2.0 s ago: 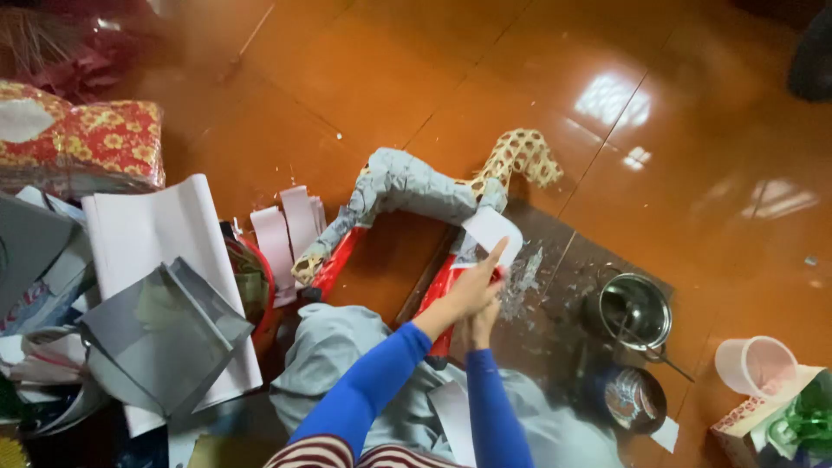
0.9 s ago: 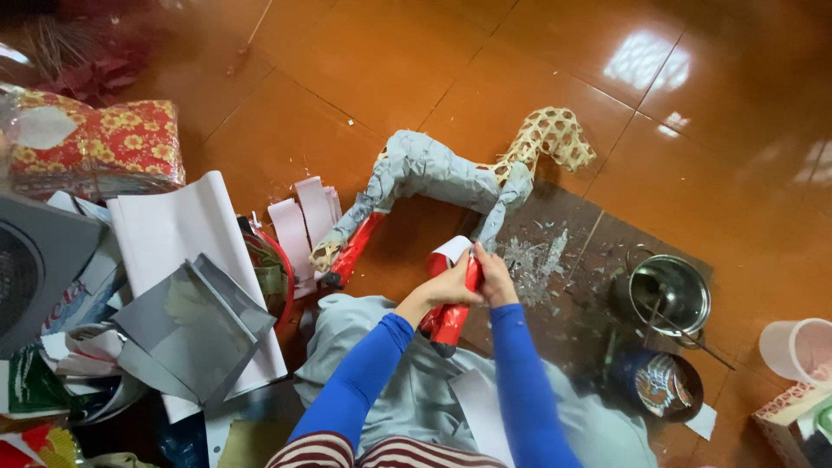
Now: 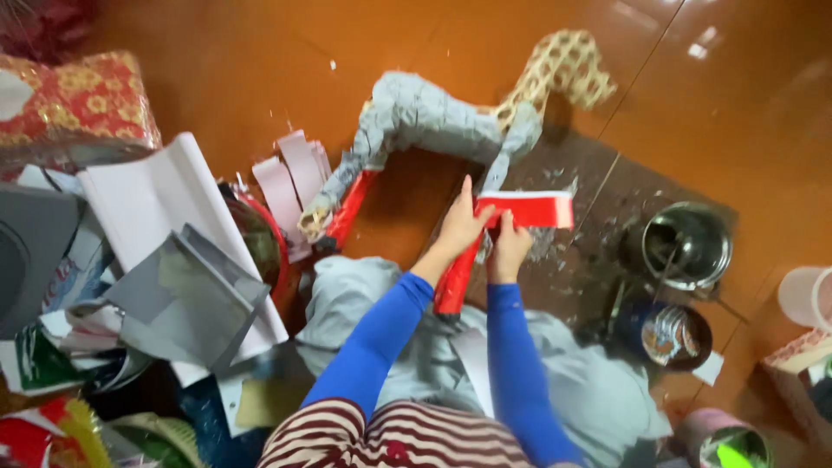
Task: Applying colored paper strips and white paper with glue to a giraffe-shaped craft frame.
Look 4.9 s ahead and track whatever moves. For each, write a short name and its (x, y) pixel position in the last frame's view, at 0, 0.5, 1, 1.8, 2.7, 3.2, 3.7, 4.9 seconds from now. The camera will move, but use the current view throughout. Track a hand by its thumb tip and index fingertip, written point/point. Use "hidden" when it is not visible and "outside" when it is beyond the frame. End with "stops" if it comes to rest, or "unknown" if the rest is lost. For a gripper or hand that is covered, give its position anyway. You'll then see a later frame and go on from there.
giraffe-shaped woven craft frame: (449, 124) (450, 114) (452, 119) (410, 135) (418, 132) (415, 131) (419, 131) (410, 123)
red paper strip with white back: (523, 209) (481, 202) (474, 193) (472, 189) (476, 189) (472, 190) (476, 191) (481, 189)
thin dark glue stick: (666, 270) (666, 270) (666, 270) (643, 264) (547, 253) (486, 229) (503, 215) (732, 271)
left hand: (494, 209)/(473, 171) (489, 217)/(478, 197) (493, 237)/(474, 170) (474, 195)/(479, 177) (472, 180)/(478, 166) (472, 180)/(485, 172) (467, 183)/(479, 172) (476, 188)/(466, 174)
right hand: (509, 212)/(500, 213) (493, 219)/(485, 234) (485, 183)/(470, 184) (642, 289)/(657, 285) (552, 286)/(550, 275) (499, 271)/(499, 248) (508, 254)/(505, 242) (488, 191)/(485, 202)

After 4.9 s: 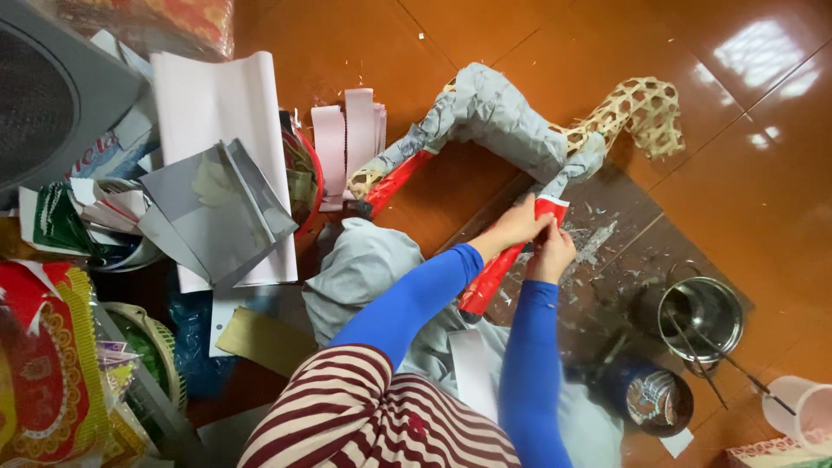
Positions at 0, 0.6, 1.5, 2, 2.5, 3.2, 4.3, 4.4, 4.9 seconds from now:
giraffe-shaped woven craft frame: (517, 127) (513, 123) (547, 136) (589, 193) (557, 223) stops
red paper strip with white back: (550, 212) (535, 205) (555, 211) (638, 240) hidden hidden hidden hidden hidden
white paper sheet with printed back: (234, 309) (234, 309) (234, 309) (234, 309) (234, 309) (234, 309) (278, 294) (276, 297) (264, 321)
left hand: (547, 210)/(539, 193) (541, 214)/(530, 203) (425, 225)/(439, 221) (473, 213)/(474, 210) (508, 316)/(514, 313) (498, 312)/(499, 320) (269, 310)/(259, 304) (278, 312)/(262, 309) (257, 305)/(254, 298)
right hand: (556, 217)/(549, 225) (558, 218)/(554, 211) (591, 226)/(559, 214) (643, 327)/(620, 318) outside outside (683, 395)/(684, 401) (685, 397)/(686, 403) (623, 340)/(620, 344)

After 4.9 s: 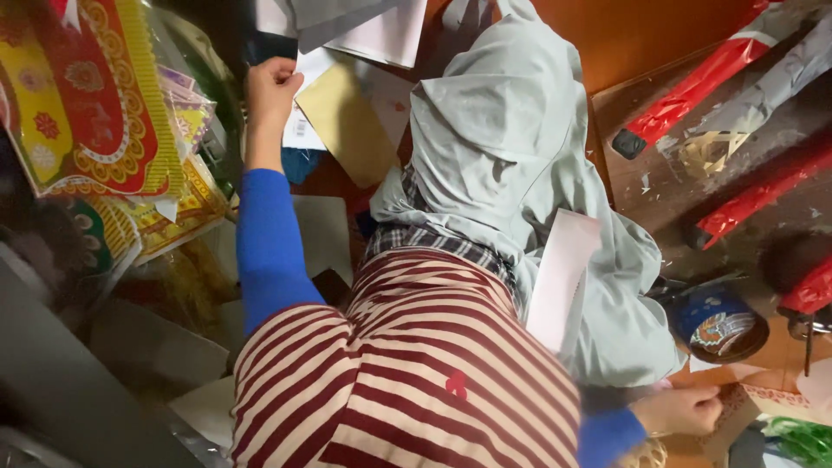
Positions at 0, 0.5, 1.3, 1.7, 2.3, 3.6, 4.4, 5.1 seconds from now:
giraffe-shaped woven craft frame: (747, 124) (747, 124) (747, 124) (747, 124) (747, 124) outside outside (806, 183)
white paper sheet with printed back: (306, 97) (336, 141) (617, 182) (605, 189) (586, 256) (681, 203) (668, 206) (709, 205)
left hand: (300, 75)/(298, 65) (297, 45)/(291, 66) (566, 124)/(577, 106) (617, 121)/(621, 139) (611, 194)/(610, 189) (773, 129)/(719, 125) (735, 112)/(694, 122) (668, 197)/(693, 144)
right hand: (709, 297)/(701, 297) (661, 262)/(654, 257) (558, 238)/(580, 219) (478, 286)/(503, 235) (660, 276)/(661, 265) (783, 126)/(733, 144) (698, 151)/(726, 140) (723, 218)/(720, 189)

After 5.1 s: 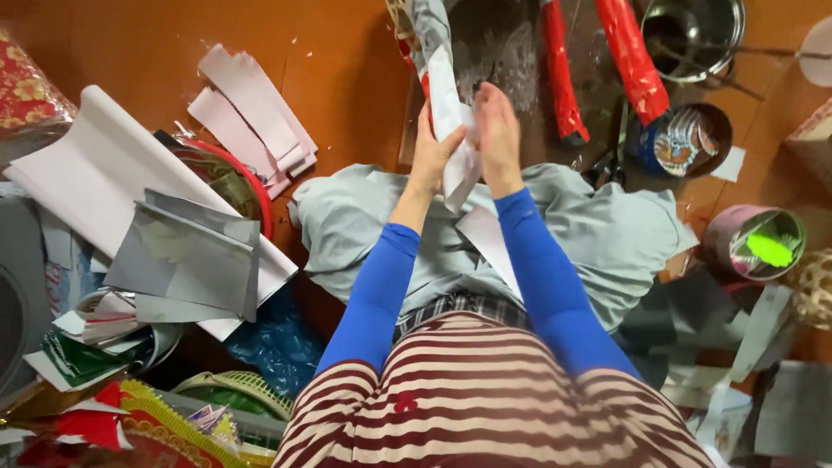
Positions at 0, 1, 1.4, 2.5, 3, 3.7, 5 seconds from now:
giraffe-shaped woven craft frame: (507, 26) (520, 46) (504, 51) (494, 40) outside (529, 63) outside
white paper sheet with printed back: (451, 124) (465, 93) (436, 91) (406, 89) (378, 101) (460, 95) (451, 112)
black paper sheet: (676, 302) (676, 302) (676, 302) (676, 302) (676, 302) (676, 302) (655, 298)
left hand: (465, 128)/(434, 94) (451, 117)/(452, 110) (447, 113)/(446, 103) (450, 116)/(443, 105) (446, 114)/(446, 108) (445, 128)/(441, 123) (397, 126)/(407, 120)
right hand: (502, 97)/(485, 85) (459, 168)/(449, 151) (454, 168)/(439, 152) (460, 128)/(450, 117) (448, 139)/(440, 110) (446, 146)/(462, 115) (659, 307)/(665, 312)

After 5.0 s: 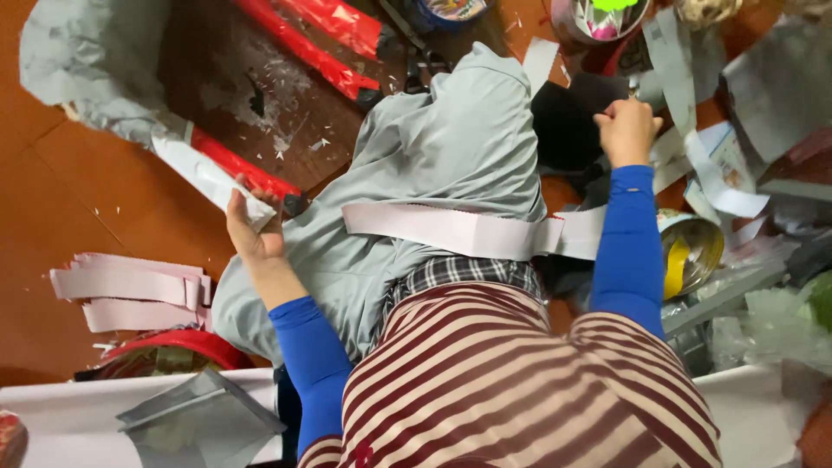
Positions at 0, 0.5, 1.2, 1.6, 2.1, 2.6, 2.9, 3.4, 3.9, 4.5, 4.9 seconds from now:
giraffe-shaped woven craft frame: (110, 45) (233, 60) outside stops
white paper sheet with printed back: (208, 175) (176, 171) outside stops
black paper sheet: (578, 120) (446, 41) (170, 329) (147, 374) (146, 453) (188, 299) (199, 288) (313, 265) (508, 222) (281, 259) (263, 236)
black paper sheet: hidden hidden hidden hidden hidden (263, 159) (366, 63) (485, 55) (720, 39) hidden hidden
left hand: (232, 191)/(238, 176) (217, 170)/(224, 154) (220, 233)/(226, 210) (203, 257)/(211, 233) (166, 340)/(195, 297) (271, 212)/(288, 212) (244, 206)/(259, 209) (351, 188)/(350, 169) (510, 161)/(496, 119) (323, 187)/(327, 174) (293, 212)/(293, 198)
right hand: (596, 119)/(605, 118) (485, 59)/(509, 64) (362, 443)/(319, 454) (274, 336)/(289, 313) (298, 192)/(284, 190) (308, 192)/(304, 197) (423, 90)/(415, 71) unknown

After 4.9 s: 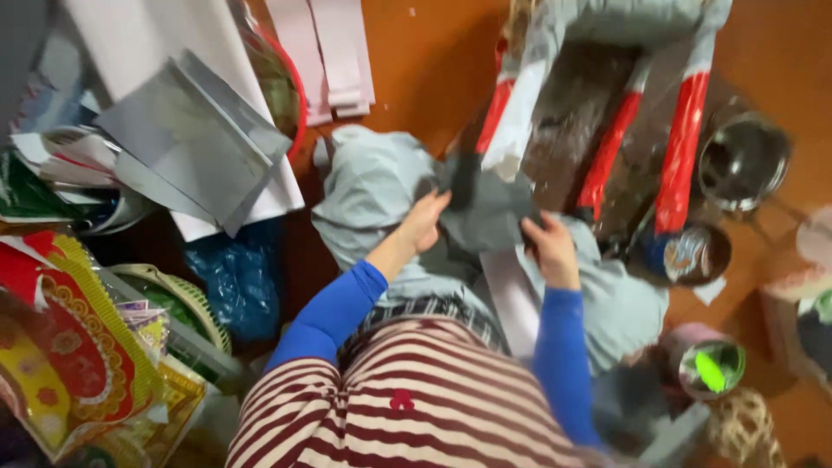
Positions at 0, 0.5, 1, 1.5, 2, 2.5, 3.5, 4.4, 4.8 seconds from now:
giraffe-shaped woven craft frame: (611, 20) (611, 20) (611, 20) (661, 9) (635, 14) (599, 20) (602, 42) (615, 148) (612, 150)
white paper sheet with printed back: (515, 124) (515, 124) (515, 124) (554, 128) (519, 135) (496, 153) (510, 154) (587, 148) (586, 147)
black paper sheet: (487, 208) (481, 187) (495, 157) (498, 153) (497, 161) (504, 183) (512, 199) (515, 192) (509, 181)
left hand: (449, 192)/(455, 186) (453, 171)/(468, 178) (480, 164)/(500, 165) (499, 154)/(497, 144) (503, 152)/(496, 139) (514, 157)/(495, 136) (519, 175)/(512, 156) (512, 175)/(504, 158) (508, 165)/(508, 163)
right hand: (524, 222)/(523, 218) (557, 200)/(569, 177) (518, 165)/(525, 157) (519, 145)/(533, 140) (519, 131)/(521, 116) (513, 145)/(507, 138) (529, 223)/(531, 210) (514, 191)/(508, 179) (518, 164)/(534, 153)

